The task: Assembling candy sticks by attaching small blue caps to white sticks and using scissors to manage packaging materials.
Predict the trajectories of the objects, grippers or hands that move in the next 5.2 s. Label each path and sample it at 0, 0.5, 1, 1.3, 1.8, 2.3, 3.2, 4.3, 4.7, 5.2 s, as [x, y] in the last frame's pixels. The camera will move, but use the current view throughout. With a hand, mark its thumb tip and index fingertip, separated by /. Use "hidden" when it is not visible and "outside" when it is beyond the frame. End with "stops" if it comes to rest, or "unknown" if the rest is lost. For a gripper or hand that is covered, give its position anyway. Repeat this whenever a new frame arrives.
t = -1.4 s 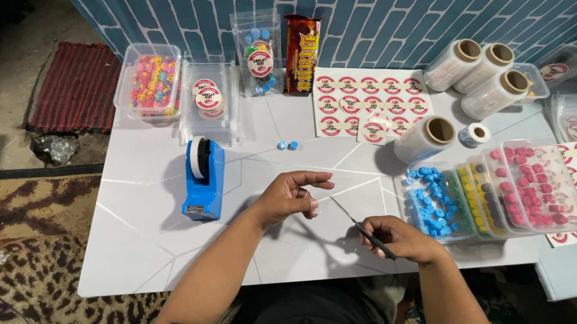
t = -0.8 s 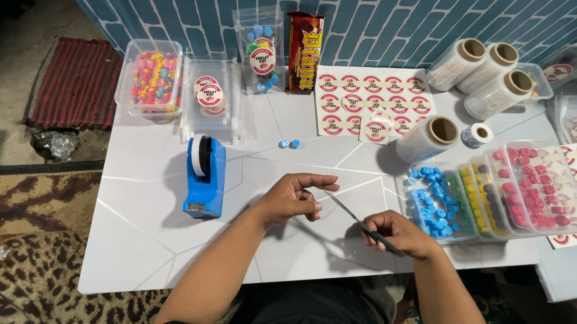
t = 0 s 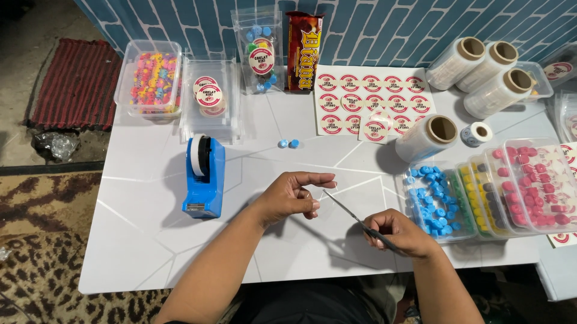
black-handled scissors: [362, 223] [361, 224] [360, 225] [360, 227] [361, 200] [363, 209] [363, 209] hidden hidden hidden
small piece of clear tape: [321, 197] [323, 201] [324, 204] [321, 217] [305, 194] [313, 197] [297, 178] [305, 178] [316, 171] [306, 168]
left hand: [318, 207]/[331, 178] [321, 211]/[335, 183] [320, 212]/[335, 184] [320, 215]/[335, 186] [305, 191]/[314, 155] [311, 197]/[320, 161] [293, 173]/[293, 145] [302, 175]/[304, 147] [280, 147]/[294, 148] [302, 156]/[305, 157]
right hand: [373, 245]/[378, 245] [371, 245]/[374, 244] [368, 243]/[374, 243] [364, 244]/[374, 245] [365, 218]/[377, 219] [347, 172]/[353, 153] [336, 154]/[336, 143] [314, 171]/[315, 155] [319, 165]/[323, 151] [317, 167]/[320, 154]

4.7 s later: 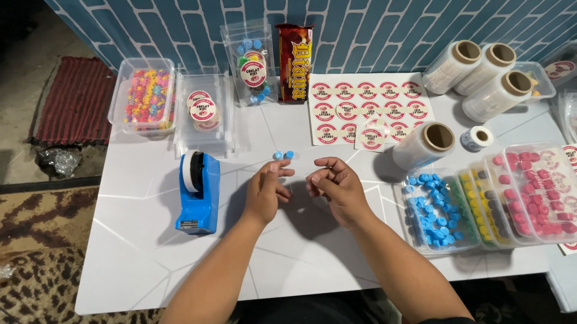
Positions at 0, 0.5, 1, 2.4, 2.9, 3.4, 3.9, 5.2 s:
left hand: [272, 163]/[288, 162] [295, 171]/[298, 172] [301, 179]/[314, 181] [293, 181]/[298, 177] [304, 186]/[312, 179] [303, 187]/[297, 189] [309, 189]/[304, 177] [301, 175]/[307, 178]
right hand: [313, 180]/[316, 164] [310, 182]/[313, 167] [314, 185]/[315, 170] [317, 184]/[325, 177] [313, 185]/[322, 180] [315, 182]/[323, 178] [311, 184]/[315, 182] [316, 179]/[320, 177]

